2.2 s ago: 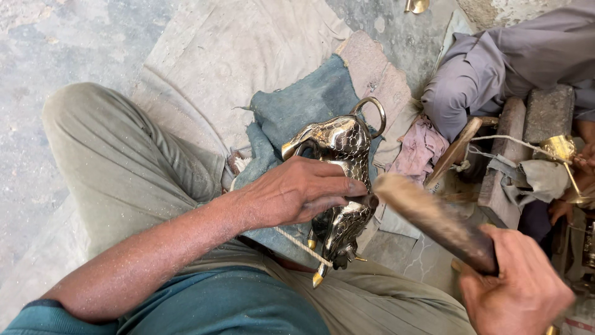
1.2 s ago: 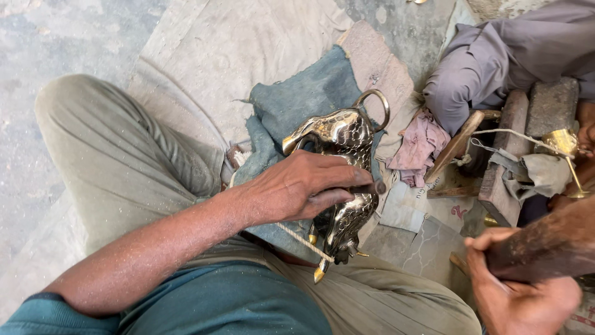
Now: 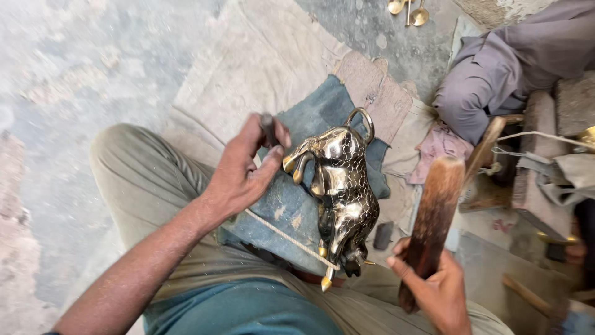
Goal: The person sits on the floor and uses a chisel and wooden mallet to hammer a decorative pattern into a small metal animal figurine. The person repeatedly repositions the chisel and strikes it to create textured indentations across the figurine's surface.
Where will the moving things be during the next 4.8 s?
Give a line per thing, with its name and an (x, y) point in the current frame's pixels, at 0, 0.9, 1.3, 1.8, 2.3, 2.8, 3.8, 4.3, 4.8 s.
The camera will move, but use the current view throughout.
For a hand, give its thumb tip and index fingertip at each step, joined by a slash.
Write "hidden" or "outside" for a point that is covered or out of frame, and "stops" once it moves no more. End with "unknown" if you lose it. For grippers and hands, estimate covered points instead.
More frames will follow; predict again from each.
wooden mallet stick: (431, 228) (406, 226) (467, 258) (447, 278) (417, 289) (462, 294) (439, 282) (450, 277) (527, 302)
small metal chisel: (269, 132) (309, 169) (326, 184) (355, 222) (351, 228) (356, 228) (352, 223) (351, 219) (351, 213)
brass bull figurine: (342, 191) (329, 204) (329, 220) stops
left hand: (280, 153)/(281, 141) (236, 176)/(256, 158) (316, 207)/(331, 181) (336, 226)/(366, 219) (332, 230)/(368, 222) (333, 229)/(369, 220) (332, 227)/(369, 215) (328, 224)/(365, 212) (327, 220)/(364, 207)
right hand: (392, 260)/(399, 247) (365, 249)/(374, 244) (422, 318)/(439, 268) (393, 307)/(419, 296) (415, 310)/(435, 300) (426, 313)/(445, 307) (441, 301)/(463, 293) (446, 301)/(458, 290) (474, 286)/(474, 280)

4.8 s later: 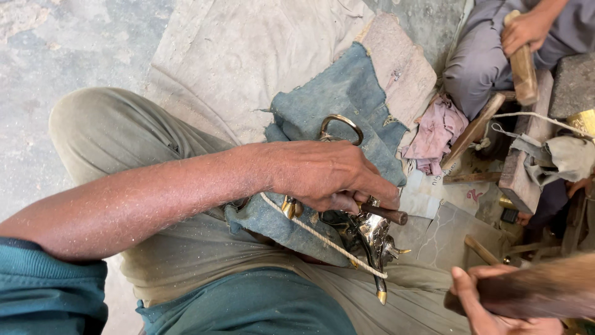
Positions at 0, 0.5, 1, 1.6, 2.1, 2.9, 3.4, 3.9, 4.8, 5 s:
wooden mallet stick: (530, 290) (463, 254) (448, 249) (431, 247) (419, 243) (412, 243) (368, 231) (434, 271) (430, 224) (422, 228)
small metal chisel: (383, 212) (382, 211) (381, 210) (372, 207) (364, 206) (350, 197) (345, 197) (379, 206) (367, 205) (366, 209)
left hand: (354, 217)/(400, 208) (352, 216)/(396, 206) (353, 214)/(397, 208) (355, 213)/(389, 207) (343, 202)/(384, 203) (325, 188)/(365, 190) (323, 184)/(362, 191) (359, 216)/(392, 197) (351, 217)/(378, 197) (347, 218)/(373, 199)
right hand: (482, 274)/(478, 266) (452, 275)/(467, 269) (445, 273)/(462, 260) (434, 263)/(455, 261) (410, 264)/(427, 256) (379, 258)/(395, 253) (369, 263)/(388, 254) (391, 270)/(406, 264) (447, 259)/(461, 238) (446, 262)/(463, 243)

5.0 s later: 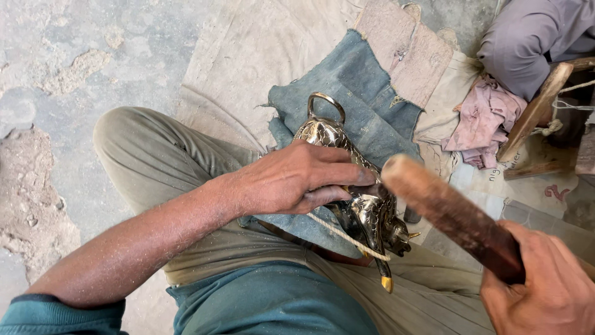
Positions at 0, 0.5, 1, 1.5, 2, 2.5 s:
wooden mallet stick: (454, 217) (529, 207) (559, 268) (557, 253) (465, 231) (534, 243)
small metal chisel: (365, 188) (388, 191) (393, 189) (397, 206) stops
left hand: (347, 200)/(372, 177) (369, 207)/(395, 180) (374, 210)/(399, 186) (375, 213)/(416, 199) (371, 211)/(415, 197) (369, 212)/(408, 197)
right hand: (489, 257)/(508, 231) (473, 247)/(498, 218) (488, 266)/(516, 246) (485, 241)/(499, 234) (472, 240)/(483, 240) (468, 245)/(488, 235)

